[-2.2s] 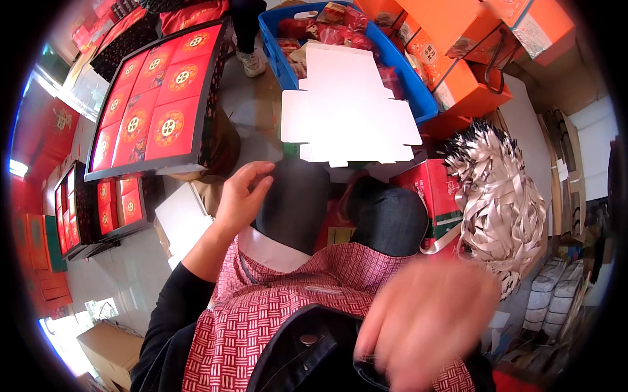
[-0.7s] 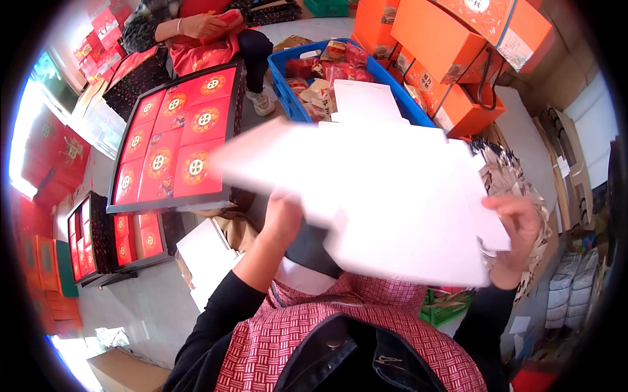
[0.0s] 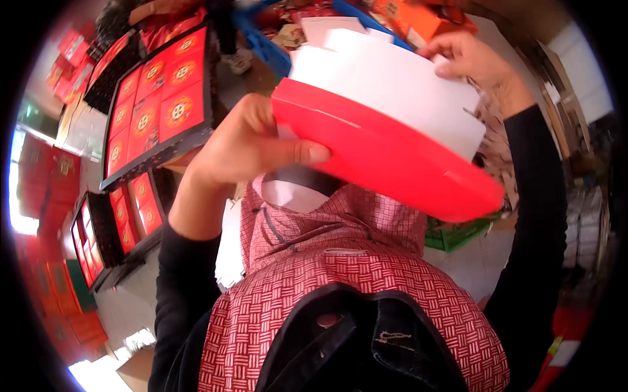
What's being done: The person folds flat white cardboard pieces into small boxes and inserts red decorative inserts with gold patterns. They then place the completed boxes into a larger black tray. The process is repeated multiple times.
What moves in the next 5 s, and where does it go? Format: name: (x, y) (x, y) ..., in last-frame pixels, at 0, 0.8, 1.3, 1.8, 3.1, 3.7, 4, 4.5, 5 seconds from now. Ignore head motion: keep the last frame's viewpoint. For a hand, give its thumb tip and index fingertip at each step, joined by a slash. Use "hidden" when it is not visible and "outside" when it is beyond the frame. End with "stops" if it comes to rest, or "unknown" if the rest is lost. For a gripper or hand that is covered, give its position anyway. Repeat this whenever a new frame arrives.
red and white folding cardboard box: (383, 137) (343, 159) (308, 136) (294, 137) (282, 96) (321, 110) (323, 118) (332, 113) (332, 112)
left hand: (312, 160)/(319, 140) (322, 188)/(310, 159) (313, 188)/(300, 158) (301, 166)/(308, 167) (276, 126)/(282, 127) (361, 189)/(357, 175) (338, 161)/(327, 141) stops
right hand: (433, 74)/(416, 61) (337, 144)/(319, 138) (335, 149)/(317, 141) (332, 152)/(313, 144) (381, 158)/(333, 100) (361, 148)/(358, 118) (358, 144)/(351, 119) (362, 128)/(349, 120) (369, 147)/(357, 129)

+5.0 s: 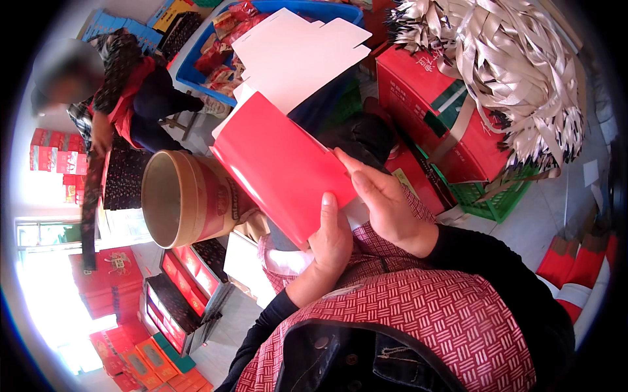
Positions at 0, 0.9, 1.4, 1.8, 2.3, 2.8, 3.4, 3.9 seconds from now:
red and white folding cardboard box: (281, 167) (303, 170) (314, 197) (310, 188) (301, 172) (285, 201) (308, 211) (283, 211)
left hand: (324, 196)/(313, 172) (343, 217)/(337, 183) (285, 192)/(231, 163) (278, 178)/(249, 145) (278, 167)/(262, 141) (270, 209)/(249, 166) (210, 167)/(222, 143) (229, 141)/(257, 138)
right hand: (353, 173)/(335, 151) (325, 185)/(318, 156) (344, 210)/(332, 172) (327, 125)/(314, 101) (321, 105)/(309, 107) (318, 127)/(301, 123) (327, 125)/(312, 140) (255, 124)/(226, 117)

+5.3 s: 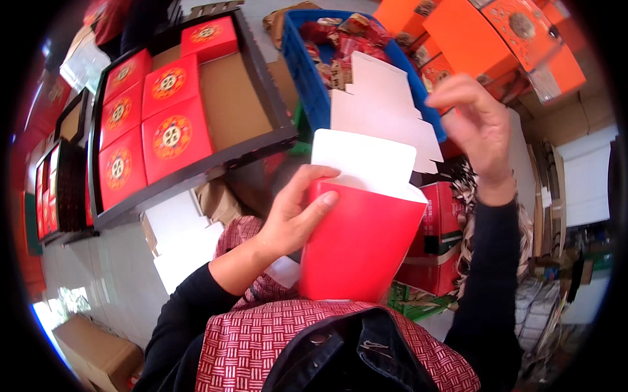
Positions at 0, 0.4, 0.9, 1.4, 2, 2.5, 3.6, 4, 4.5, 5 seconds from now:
red and white folding cardboard box: (359, 230) (366, 237) (369, 231) (374, 231) (373, 232) (376, 232) (366, 234) (363, 233) (363, 234) (341, 242)
left hand: (333, 196)/(330, 169) (347, 182)/(352, 183) (352, 178)/(352, 151) (360, 187)/(364, 162) (364, 192)/(365, 156) (360, 190)/(365, 167) (350, 186)/(356, 172) (345, 179)/(349, 170) (340, 170)/(341, 169) (317, 199)/(339, 157)
right hand: (429, 140)/(419, 119) (410, 196)/(395, 184) (404, 181)/(403, 170) (387, 186)/(369, 169) (380, 179)/(375, 171) (400, 169)/(393, 163) (404, 182)/(401, 180) (396, 178)/(397, 182) (389, 198)/(392, 179) (373, 197)/(376, 149)

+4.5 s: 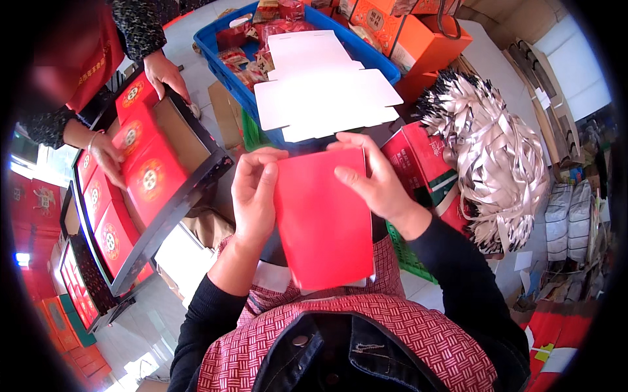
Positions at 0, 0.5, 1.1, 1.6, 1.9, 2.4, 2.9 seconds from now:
red and white folding cardboard box: (324, 218) (291, 238) (268, 253) (267, 226) (261, 225) (269, 223) (296, 249)
stack of flat white box blanks: (322, 88) (322, 88) (380, 62) (400, 65) stops
red plastic snack packet: hidden hidden (327, 107) (327, 107) (317, 119) (223, 263) hidden
left hand: (271, 164)/(273, 162) (246, 206)/(254, 155) (195, 263)/(187, 202) (206, 251)/(200, 222) (203, 256)/(200, 229) (215, 252)/(215, 222) (234, 268)/(238, 220)
right hand: (337, 169)/(337, 146) (301, 180)/(291, 128) (432, 70)/(415, 63) (360, 86)/(346, 79) (328, 112)/(324, 108) (371, 177)/(352, 166) (415, 284)/(395, 298)

